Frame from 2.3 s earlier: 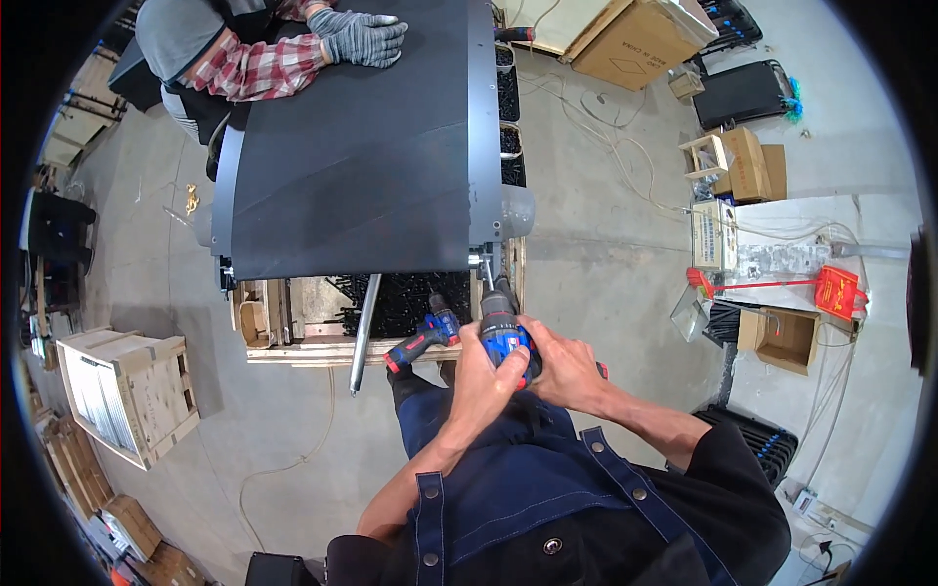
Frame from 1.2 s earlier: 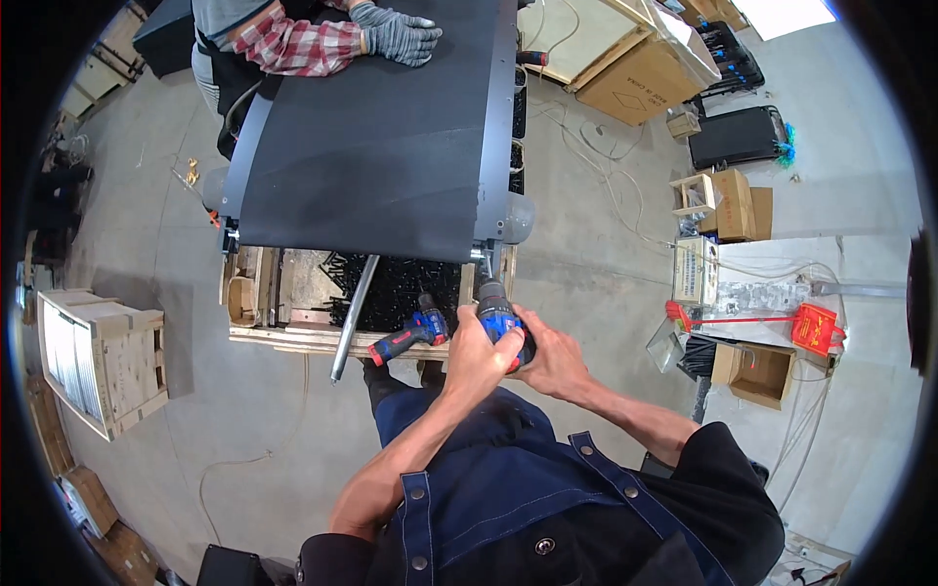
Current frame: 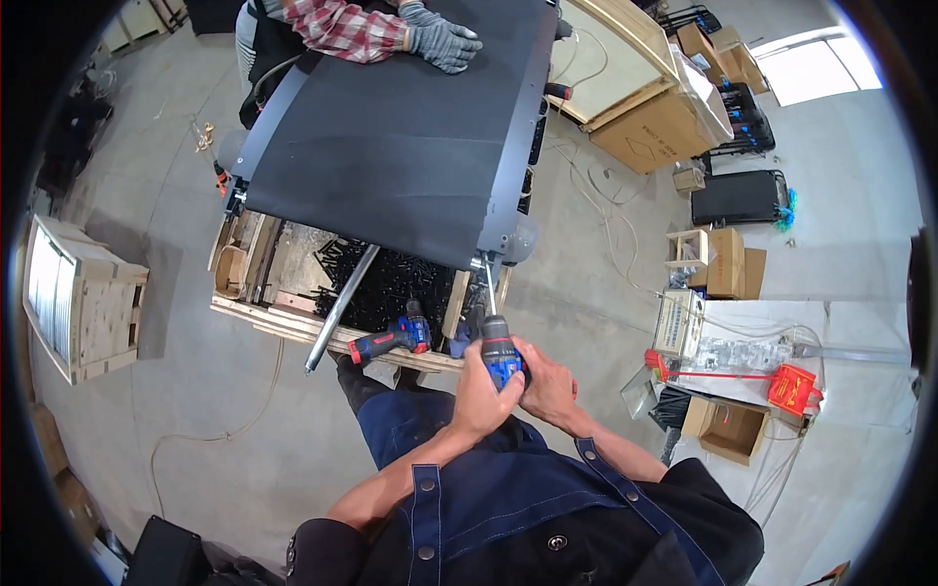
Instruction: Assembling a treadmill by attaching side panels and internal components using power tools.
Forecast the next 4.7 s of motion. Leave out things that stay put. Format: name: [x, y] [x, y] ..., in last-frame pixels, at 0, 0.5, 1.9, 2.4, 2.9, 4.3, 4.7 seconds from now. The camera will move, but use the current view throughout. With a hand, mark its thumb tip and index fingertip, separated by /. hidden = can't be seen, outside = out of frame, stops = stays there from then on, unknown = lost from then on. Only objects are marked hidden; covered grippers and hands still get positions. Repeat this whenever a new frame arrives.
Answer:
blue and red cordless drill with long bit: [501, 359] [483, 352] [490, 322] [494, 393] [488, 373] [472, 338] [472, 338]
blue and red cordless drill with short bit: [410, 333] [410, 333] [410, 333] [410, 333] [410, 333] [448, 403] [411, 439]
left hand: [518, 376]/[488, 342] [492, 368]/[466, 338] [498, 331]/[477, 310] [499, 408]/[479, 371] [356, 416]/[351, 414] [393, 304]/[392, 288] [390, 301]/[396, 295]
right hand: [512, 379]/[512, 336] [473, 394]/[497, 340] [485, 370]/[509, 316] [507, 418]/[516, 369] [483, 399]/[503, 358] [402, 423]/[428, 414] [373, 452]/[392, 437]

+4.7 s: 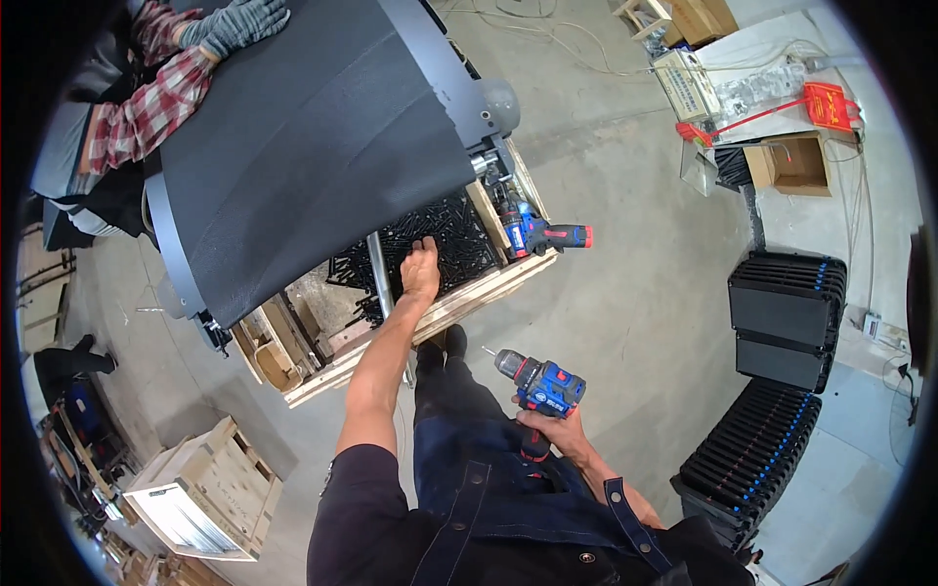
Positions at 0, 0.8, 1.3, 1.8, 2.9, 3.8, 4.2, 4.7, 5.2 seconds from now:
blue and red cordless drill with short bit: [547, 385] [596, 395] [587, 410] [474, 434] [563, 287] [519, 286] [539, 283] [552, 278] [541, 275]
black bolt: hidden [478, 332] [491, 328] [381, 387] [490, 201] [470, 190] [486, 185] [488, 191] [480, 192]
left hand: [426, 258]/[427, 250] [458, 326]/[471, 325] [492, 310]/[487, 316] [360, 377]/[366, 376] [495, 189]/[503, 199] [475, 185]/[483, 199] [406, 171]/[416, 192] [411, 177]/[417, 193] [411, 177]/[419, 189]
right hand: [520, 417]/[526, 388] [544, 414]/[545, 386] [546, 401]/[560, 372] [464, 442]/[465, 423] [502, 308]/[518, 276] [454, 307]/[467, 288] [467, 298]/[474, 281] [485, 296]/[492, 283] [476, 291]/[485, 280]

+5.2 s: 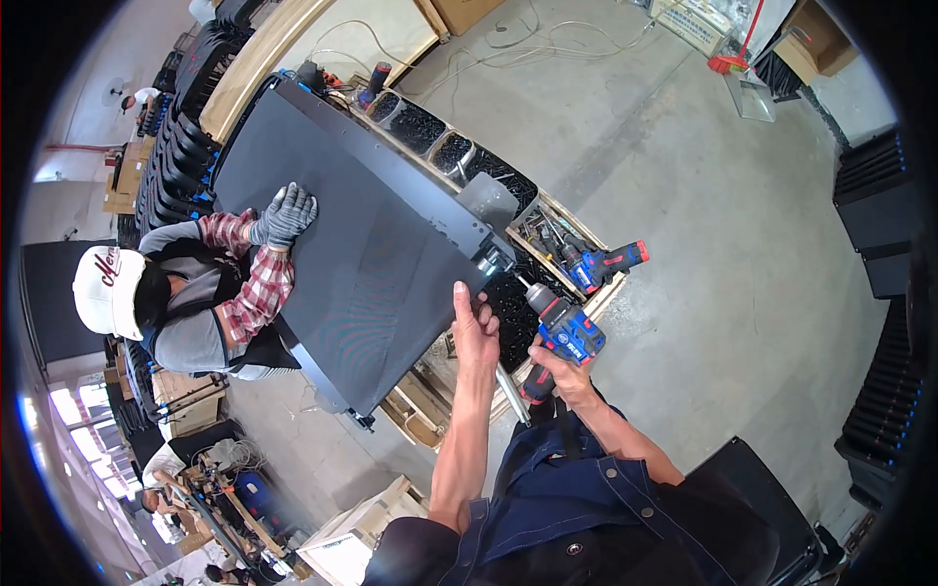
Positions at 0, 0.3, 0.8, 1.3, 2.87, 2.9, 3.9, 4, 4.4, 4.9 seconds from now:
blue and red cordless drill with short bit: [567, 330] [566, 325] [569, 316] [517, 413] [431, 454] [431, 451] [423, 453] [421, 452] [428, 456] [430, 461]
black bolt: hidden hidden hidden hidden [382, 418] [381, 416] [383, 415] [380, 412] [388, 412] [401, 414]
left hand: [455, 285]/[469, 287] [454, 286]/[468, 288] [489, 365]/[494, 350] [426, 438]/[431, 429] [374, 420]/[388, 417] [370, 421]/[384, 418] [328, 368]/[340, 372] [312, 370]/[323, 371] [300, 320]/[324, 327] [303, 325]/[326, 317]
right hand: [532, 351]/[540, 339] [529, 349]/[536, 333] [543, 344]/[542, 314] [504, 438]/[501, 412] [412, 463]/[416, 453] [410, 464]/[413, 455] [399, 469]/[404, 449] [397, 468]/[401, 449] [406, 461]/[409, 456] [409, 469]/[411, 455]

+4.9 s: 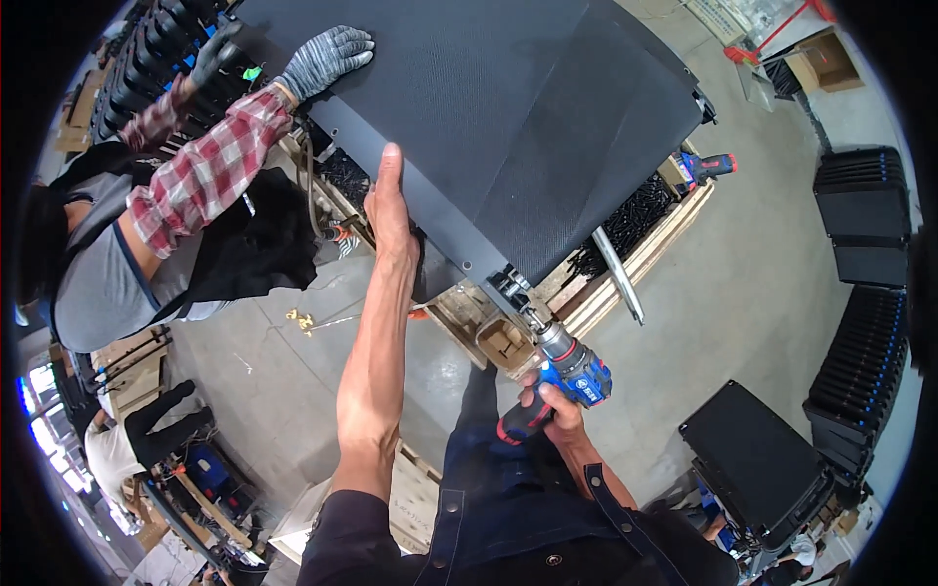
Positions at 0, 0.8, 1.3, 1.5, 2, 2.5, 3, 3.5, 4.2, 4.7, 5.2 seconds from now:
blue and red cordless drill with short bit: [576, 372] [582, 382] [575, 375] [574, 379] [578, 380] [569, 372] [656, 385] [737, 203] [726, 197] stops
black bolt: [523, 308] [539, 323] [525, 312] [520, 313] hidden hidden hidden hidden hidden hidden hidden
left hand: [390, 150]/[412, 157] [392, 154]/[412, 159] [385, 152]/[410, 156] [385, 150]/[405, 153] [388, 150]/[406, 150] [387, 153]/[409, 153] [392, 148]/[416, 150] [343, 168]/[362, 173] [325, 179]/[335, 193] [337, 186]/[345, 212] [336, 189]/[342, 216]
right hand: [544, 391]/[536, 372] [541, 400]/[540, 375] [532, 396]/[535, 384] [528, 396]/[535, 381] [535, 387]/[542, 373] [529, 383]/[535, 353] [626, 396]/[634, 378] [718, 209]/[716, 189] [715, 197]/[719, 176] [717, 209]/[698, 193] [714, 205]/[696, 186]

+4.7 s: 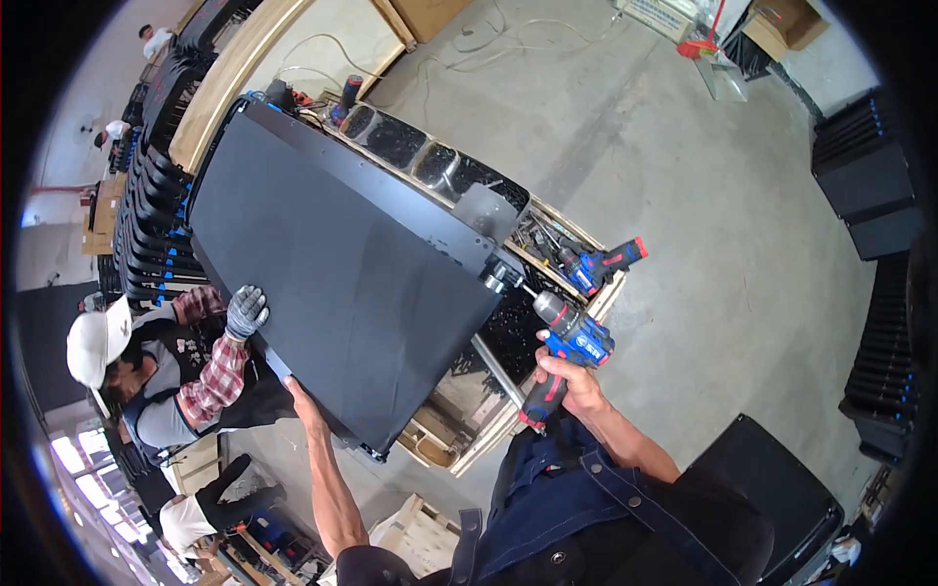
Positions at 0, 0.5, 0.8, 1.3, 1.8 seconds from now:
right hand: [545, 361]/[542, 334] [547, 354]/[545, 325] [552, 348]/[552, 314] [559, 338]/[554, 309] [554, 336]/[550, 310]

